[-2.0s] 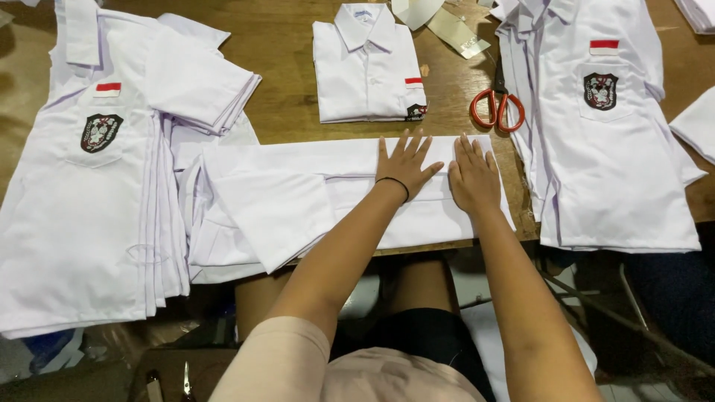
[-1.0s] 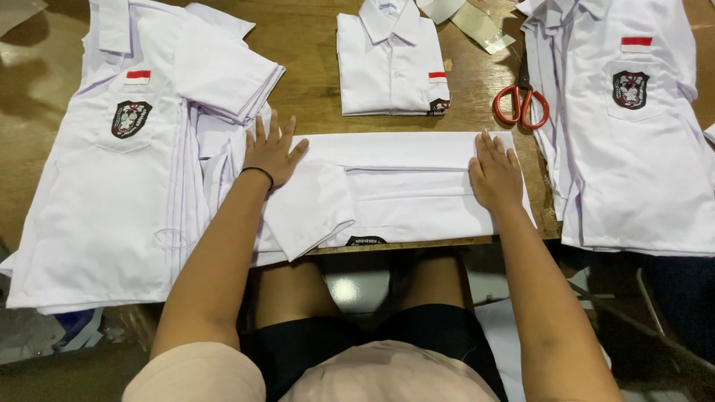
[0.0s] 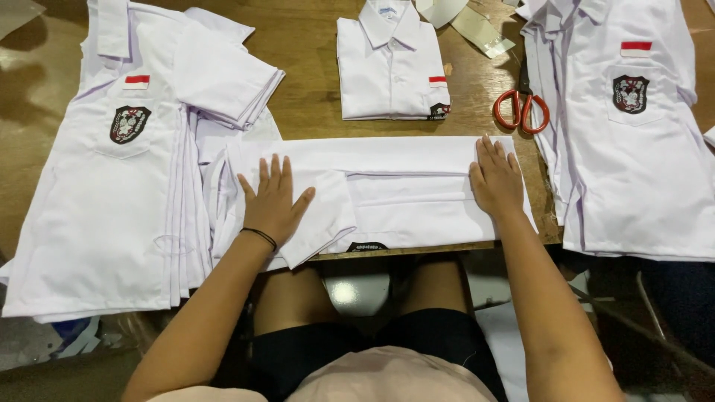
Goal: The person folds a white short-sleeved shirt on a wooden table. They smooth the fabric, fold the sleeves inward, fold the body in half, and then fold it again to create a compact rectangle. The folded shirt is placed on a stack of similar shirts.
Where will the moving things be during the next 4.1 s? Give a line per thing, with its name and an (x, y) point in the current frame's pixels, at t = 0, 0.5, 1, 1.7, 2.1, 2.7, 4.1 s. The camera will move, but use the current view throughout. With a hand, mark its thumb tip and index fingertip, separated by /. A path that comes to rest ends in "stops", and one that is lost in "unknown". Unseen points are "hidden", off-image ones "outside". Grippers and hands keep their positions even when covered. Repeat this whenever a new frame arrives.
left hand: (316, 186)/(288, 161) (309, 163)/(288, 138) (291, 162)/(269, 138) (330, 183)/(313, 157) (331, 182)/(315, 157) (330, 182)/(314, 157) (285, 200)/(302, 174)
right hand: (472, 165)/(478, 144) (473, 165)/(478, 145) (474, 165)/(479, 144) (474, 163)/(479, 145) (391, 169)/(396, 145) (403, 173)/(407, 150) (407, 201)/(403, 179)

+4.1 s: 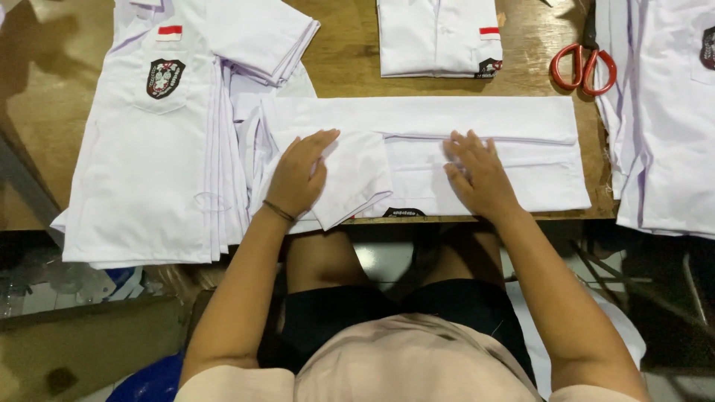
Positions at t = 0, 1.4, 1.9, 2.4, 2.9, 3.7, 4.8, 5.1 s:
left hand: (319, 161)/(338, 134) (306, 157)/(300, 170) (305, 165)/(298, 175) (334, 156)/(338, 139) (354, 160)/(351, 133) (354, 160)/(351, 133) (350, 160)/(343, 126) (415, 149)/(409, 123)
right hand: (446, 167)/(443, 143) (383, 160)/(388, 171) (381, 155)/(392, 165) (377, 159)/(372, 146) (395, 176)/(402, 146) (415, 151)/(422, 123) (404, 152)/(413, 124) (417, 152)/(418, 125)

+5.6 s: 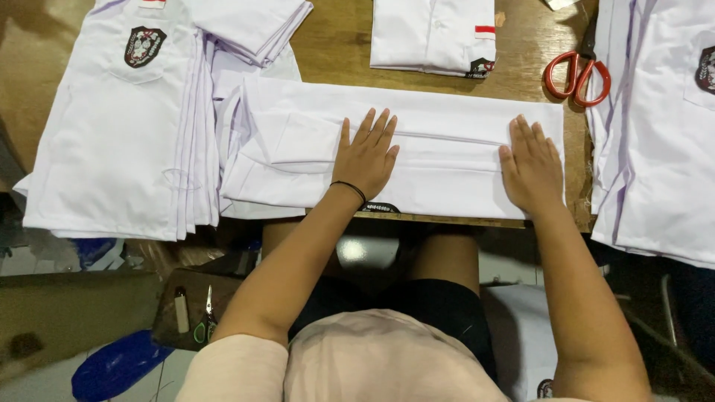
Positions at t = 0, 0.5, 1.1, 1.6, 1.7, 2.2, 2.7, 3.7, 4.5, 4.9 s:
left hand: (397, 145)/(394, 120) (399, 147)/(395, 122) (398, 148)/(394, 123) (390, 137)/(386, 107) (359, 118)/(355, 83) (297, 123)/(285, 94) (236, 120)/(241, 94) (244, 133)/(245, 105) (339, 139)/(335, 108) (338, 139)/(335, 110)
right hand: (502, 146)/(514, 125) (453, 133)/(470, 103) (477, 136)/(494, 112) (503, 134)/(520, 116) (507, 135)/(522, 113) (508, 135)/(522, 114) (508, 136)/(522, 116) (509, 135)/(522, 115) (508, 137)/(523, 112) (506, 124)/(517, 104)

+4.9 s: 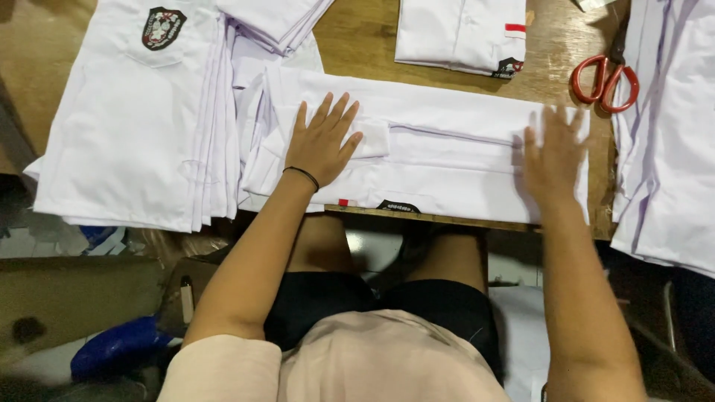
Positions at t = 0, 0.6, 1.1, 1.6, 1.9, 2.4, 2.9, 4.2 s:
right hand: (531, 127)/(542, 107) (461, 144)/(470, 119) (560, 150)/(571, 141) (576, 141)/(578, 162) (584, 142)/(587, 132) (584, 139)/(594, 146) (585, 138)/(588, 144) (557, 144)/(587, 143)

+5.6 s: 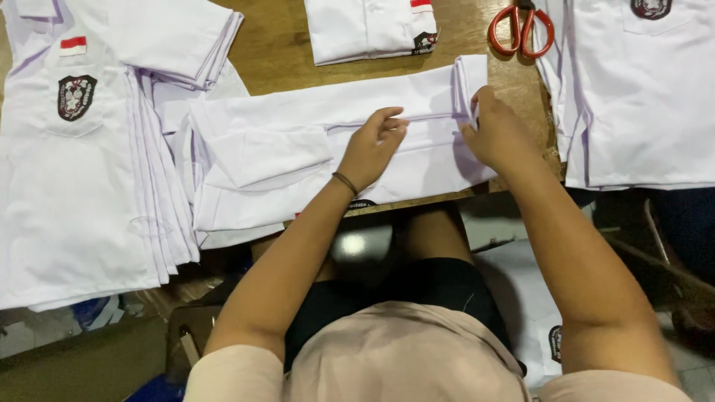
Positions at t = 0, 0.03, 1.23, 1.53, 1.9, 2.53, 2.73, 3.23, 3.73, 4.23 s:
white short-sleeved shirt: (341, 147) (340, 147) (337, 151) (334, 154) (331, 155) stops
left hand: (401, 130)/(399, 110) (414, 126)/(411, 109) (477, 71)/(459, 74) (472, 74)/(463, 72) (462, 79)/(458, 70) (460, 76)/(458, 69) (474, 71)/(462, 79) (469, 80)/(466, 68) (466, 162)/(474, 132) (456, 194)/(454, 167)
right hand: (466, 132)/(476, 109) (466, 132)/(477, 108) (482, 167)/(480, 164) (487, 169)/(487, 162) (489, 172)/(481, 170) (491, 174)/(487, 166) (491, 178)/(486, 175) (484, 180)/(481, 180) (487, 135)/(484, 116) (434, 127)/(437, 98)

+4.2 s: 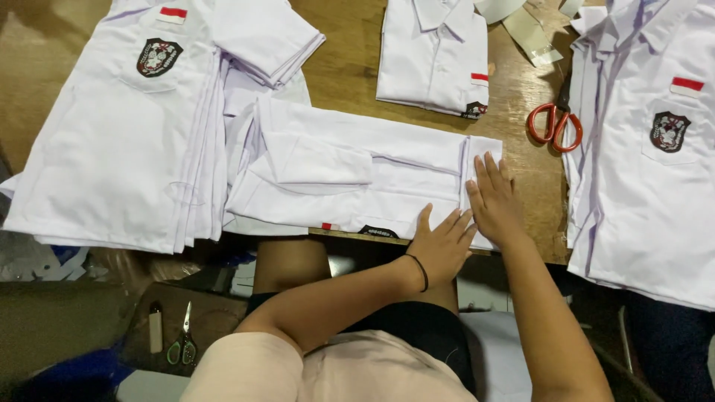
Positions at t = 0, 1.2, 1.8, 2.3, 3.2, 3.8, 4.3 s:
white short-sleeved shirt: (366, 175) (370, 176) (343, 172) (325, 155) (323, 153) (311, 157) (311, 158)
left hand: (471, 249)/(475, 225) (454, 268)/(475, 235) (445, 166)/(449, 153) (367, 140)/(370, 150) (274, 126)/(282, 131) (258, 128)/(254, 140) (289, 140)/(280, 111)
right hand: (468, 184)/(476, 160) (487, 185)/(515, 182) (444, 160)/(463, 142) (344, 173)/(360, 149) (382, 217)/(371, 197) (365, 222)/(347, 211) (347, 227)/(344, 215)

